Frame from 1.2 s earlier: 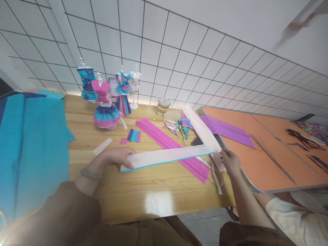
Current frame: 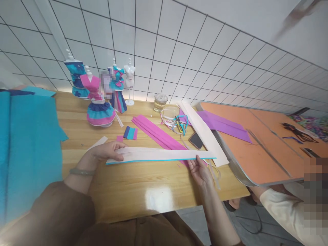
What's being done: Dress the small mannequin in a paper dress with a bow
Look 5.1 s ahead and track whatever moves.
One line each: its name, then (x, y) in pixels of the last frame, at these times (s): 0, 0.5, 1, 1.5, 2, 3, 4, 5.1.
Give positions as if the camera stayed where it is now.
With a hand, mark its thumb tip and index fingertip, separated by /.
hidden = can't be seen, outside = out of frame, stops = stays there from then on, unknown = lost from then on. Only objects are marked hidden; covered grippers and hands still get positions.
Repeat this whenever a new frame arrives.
pale pink paper strip with blue edge: (161, 154) (162, 152) (162, 152) (164, 152) (166, 156) (174, 157) (152, 156) (166, 153)
small mannequin in pink top and tiered skirt: (97, 102) (97, 102) (97, 102) (97, 102) (97, 102) (97, 102) (98, 106) (124, 133)
left hand: (122, 160)/(129, 155) (121, 157)/(128, 151) (122, 157)/(128, 151) (124, 157)/(129, 152) (126, 161)/(134, 153) (128, 155)/(128, 153) (100, 99)/(81, 87) (129, 123)/(125, 103)
right hand: (195, 156)/(197, 155) (209, 155)/(210, 155) (205, 154)/(209, 154) (207, 152)/(209, 153) unknown

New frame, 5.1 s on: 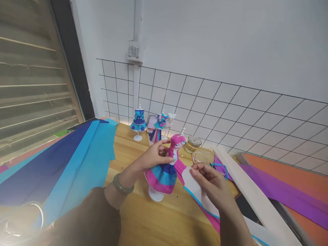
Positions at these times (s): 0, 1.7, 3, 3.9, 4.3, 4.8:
pale pink paper strip with blue edge: (211, 206) (208, 215) (205, 215) (199, 203) stops
small mannequin in pink top and tiered skirt: (165, 167) (165, 191) (168, 179) stops
left hand: (175, 160)/(172, 142) (172, 175)/(185, 166) (176, 165)/(179, 165) (176, 168)/(179, 151) stops
right hand: (192, 170)/(192, 174) (195, 165)/(189, 170) (186, 168)/(190, 152) (182, 166)/(198, 146) stops

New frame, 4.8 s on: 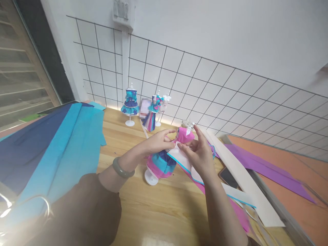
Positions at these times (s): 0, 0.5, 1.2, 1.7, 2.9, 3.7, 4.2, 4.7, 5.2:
left hand: (176, 146)/(178, 131) (175, 145)/(175, 130) (176, 147)/(180, 132) (181, 147)/(184, 133) (177, 144)/(181, 139) (178, 144)/(180, 141) (179, 144)/(181, 142) (180, 144)/(181, 143) (180, 145)/(183, 140)
right hand: (181, 143)/(194, 125) (182, 144)/(194, 125) (181, 143)/(195, 125) (183, 145)/(197, 124) (180, 148)/(181, 151) (181, 147)/(177, 146) (180, 146)/(178, 147) (179, 144)/(180, 148) (180, 143)/(182, 149)

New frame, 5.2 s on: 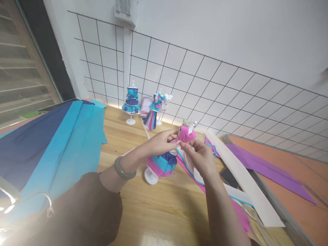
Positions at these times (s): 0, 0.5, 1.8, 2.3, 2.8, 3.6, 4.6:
pale pink paper strip with blue edge: (198, 176) (198, 176) (192, 169) (183, 163) (183, 164) (187, 169) (183, 164)
left hand: (183, 144)/(185, 139) (183, 142)/(183, 137) (177, 138)/(178, 134) (178, 144)/(181, 137) (179, 146)/(179, 141) (177, 146)/(176, 142) (178, 146)/(181, 141)
right hand: (182, 142)/(184, 149) (182, 144)/(181, 148) (187, 142)/(183, 139) (177, 145)/(177, 151) (176, 146)/(178, 151) (177, 148)/(176, 150) (178, 145)/(178, 150)

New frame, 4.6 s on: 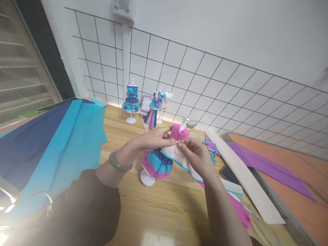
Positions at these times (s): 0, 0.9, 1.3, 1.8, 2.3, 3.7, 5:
right hand: (179, 143)/(178, 148) (179, 143)/(179, 147) (178, 145)/(178, 149) (178, 145)/(179, 149) (178, 149)/(178, 153) (178, 146)/(180, 151) (178, 151)/(176, 151)

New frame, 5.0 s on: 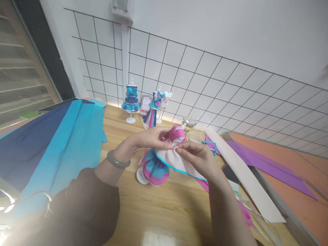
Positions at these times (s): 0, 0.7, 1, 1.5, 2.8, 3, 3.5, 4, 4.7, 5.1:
pale pink paper strip with blue edge: (178, 163) (177, 159) (176, 159) (178, 162) (178, 161) (177, 161) (166, 145) (166, 145) (176, 160) (176, 159)
left hand: (176, 149)/(180, 141) (178, 149)/(181, 142) (180, 149)/(180, 143) (177, 147)/(179, 142) (179, 149)/(183, 143) (181, 148)/(183, 143) (175, 137)/(175, 134) (173, 137)/(175, 133) (176, 145)/(178, 140) (176, 145)/(180, 140)
right hand: (177, 150)/(175, 150) (177, 147)/(178, 152) (177, 147)/(181, 152) (180, 150)/(182, 157) (178, 148)/(181, 153) (178, 147)/(179, 150) (174, 151)/(168, 147) (167, 158)/(163, 156) (178, 150)/(181, 157) (178, 149)/(182, 155)

